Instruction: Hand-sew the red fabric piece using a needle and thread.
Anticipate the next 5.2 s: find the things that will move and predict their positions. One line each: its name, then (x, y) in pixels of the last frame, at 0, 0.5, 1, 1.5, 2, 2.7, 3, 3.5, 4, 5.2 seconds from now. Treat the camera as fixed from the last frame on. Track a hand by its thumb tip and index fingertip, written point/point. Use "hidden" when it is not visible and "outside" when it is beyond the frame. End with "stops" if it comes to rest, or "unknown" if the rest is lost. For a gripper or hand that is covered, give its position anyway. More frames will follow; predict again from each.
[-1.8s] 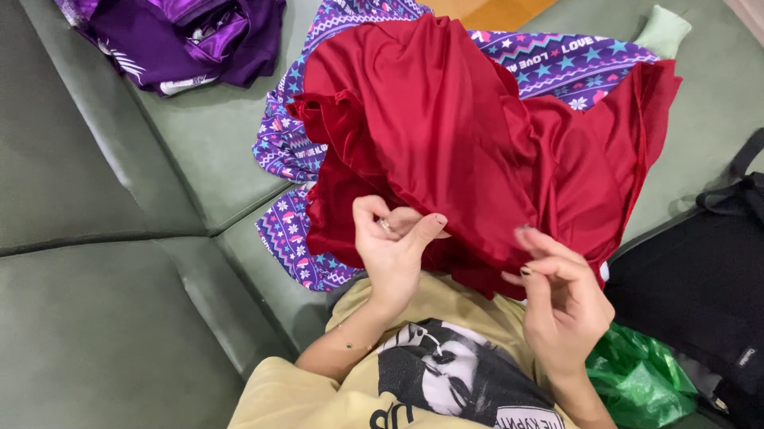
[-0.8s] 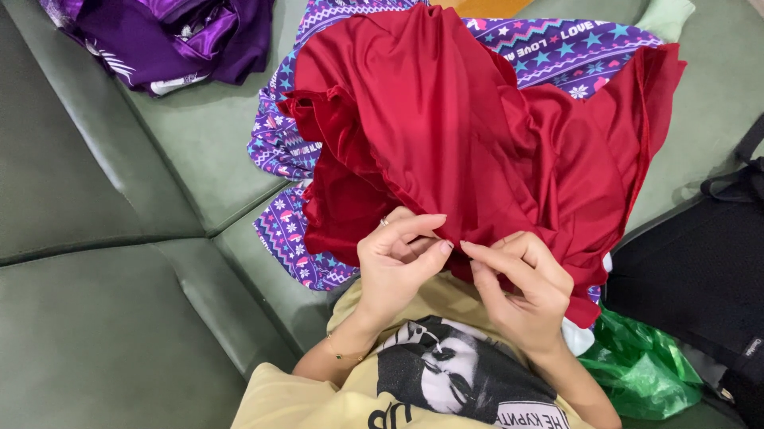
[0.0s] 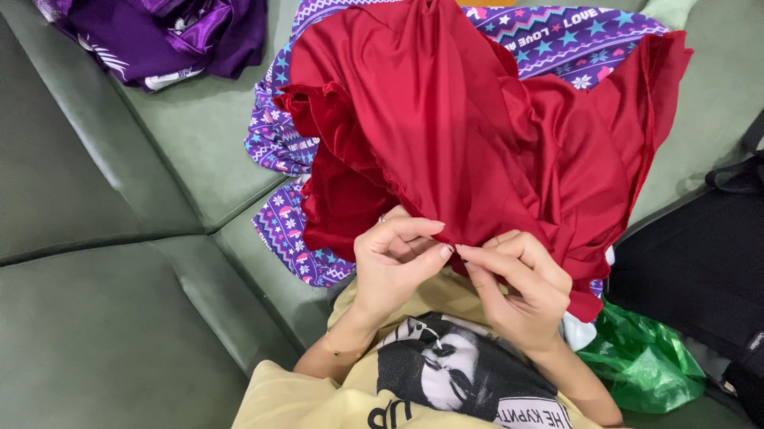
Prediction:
left hand: (449, 250)/(439, 225) (448, 252)/(438, 222) (452, 257)/(443, 222) (435, 243)/(428, 220) (439, 250)/(431, 219) (445, 257)/(439, 222) (445, 253)/(434, 218) (437, 248)/(428, 221) (435, 251)/(427, 228) (445, 255)/(439, 224)
right hand: (469, 254)/(466, 247) (456, 253)/(460, 256) (462, 250)/(465, 258) (463, 254)/(461, 252) (467, 249)/(461, 254) (465, 249)/(463, 259) (456, 251)/(464, 253) (467, 253)/(460, 256) (461, 257)/(459, 257) (455, 252)/(457, 264)

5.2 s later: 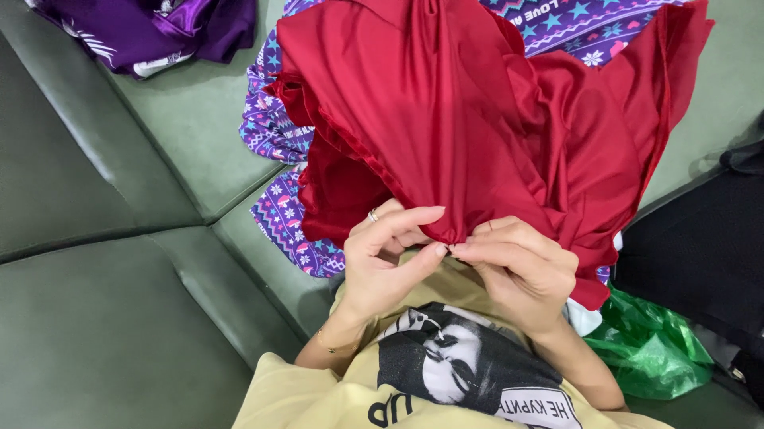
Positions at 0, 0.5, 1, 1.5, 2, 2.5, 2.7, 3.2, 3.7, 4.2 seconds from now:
red satin fabric: (475, 136) (477, 135) (475, 136) (474, 136) (474, 135) (473, 135) (475, 135) (477, 133) (469, 127) (458, 126)
sewing needle with thread: (451, 249) (454, 244) (443, 244) (443, 244) (447, 247) (446, 247) (449, 248) (448, 230) (462, 211) (659, 126)
left hand: (445, 246)/(438, 213) (441, 242)/(428, 210) (424, 238)/(415, 214) (429, 239)/(418, 217) (427, 241)/(419, 212) (440, 244)/(426, 221) (443, 250)/(434, 208) (446, 233)/(449, 200) (446, 215)/(460, 188) (449, 219)/(446, 169)
right hand: (455, 243)/(457, 255) (459, 238)/(460, 242) (457, 241)/(453, 248) (453, 243)/(455, 250) (465, 238)/(460, 249) (457, 243)/(457, 255) (459, 242)/(457, 256) (462, 230)/(451, 232) (473, 210)/(470, 203) (697, 117)/(676, 132)

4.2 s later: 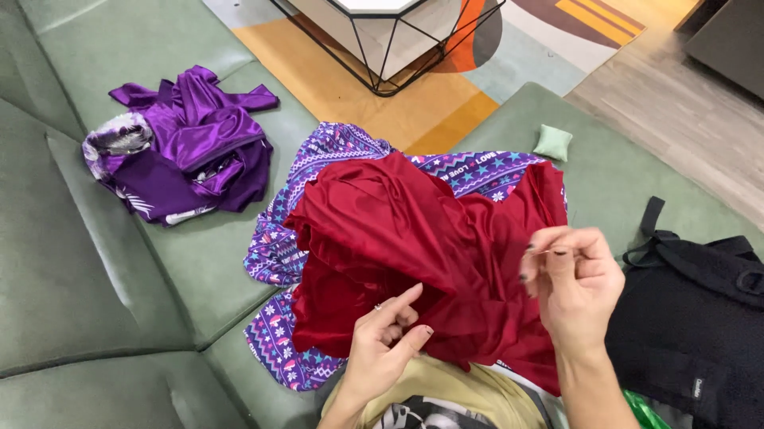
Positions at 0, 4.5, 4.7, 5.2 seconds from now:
left hand: (426, 328)/(419, 288) (401, 306)/(404, 299) (393, 304)/(395, 300) (377, 303)/(375, 305)

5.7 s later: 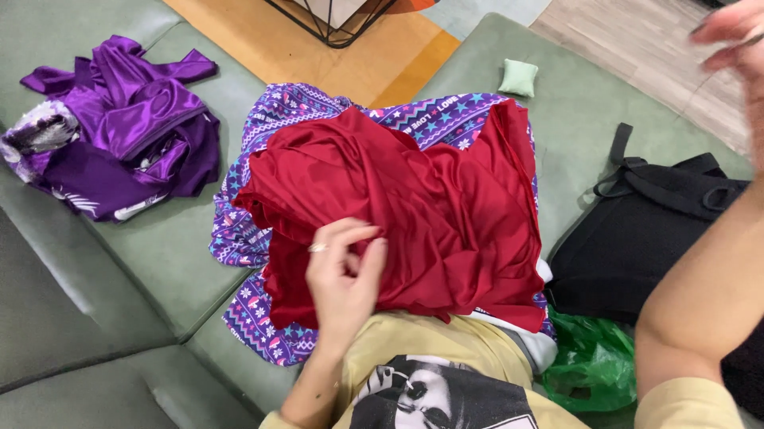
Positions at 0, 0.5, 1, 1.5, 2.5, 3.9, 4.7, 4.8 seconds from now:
sewing needle with thread: hidden (523, 168) (507, 179) (492, 193) (485, 199) (469, 223) (473, 227) (479, 233)
left hand: (379, 241)/(375, 233) (514, 203)/(519, 166) (491, 211)/(494, 185) (483, 198)/(486, 194) (477, 201)/(480, 206) (465, 223)/(473, 193) (466, 234)/(463, 210) (481, 233)/(471, 228)
right hand: (717, 44)/(689, 43) (531, 170)/(535, 158) (514, 179)/(519, 175) (496, 190)/(503, 185) (490, 190)/(494, 193) (479, 214)/(474, 215) (480, 224)/(479, 224) (485, 227)/(484, 228)

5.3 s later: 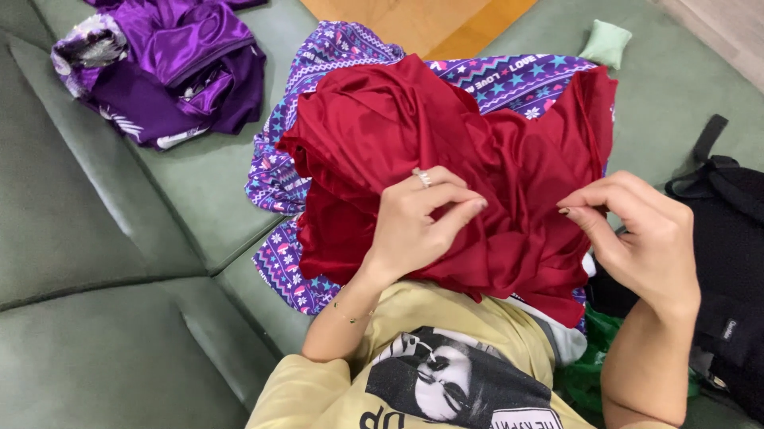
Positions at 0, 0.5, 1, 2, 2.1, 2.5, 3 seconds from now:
sewing needle with thread: (559, 210) (580, 197) (606, 185) (625, 183) (601, 186) (558, 216) (605, 188)
left hand: (482, 199)/(480, 203) (446, 185)/(445, 192) (415, 171)/(418, 182) (383, 167)/(384, 162) (409, 167)/(375, 134) (562, 220)/(550, 206) (517, 216)/(516, 218)
right hand: (569, 202)/(568, 209) (592, 189)/(589, 199) (617, 176)/(615, 190) (640, 169)/(635, 187) (620, 173)/(615, 187) (574, 200)/(568, 203) (622, 174)/(613, 188)

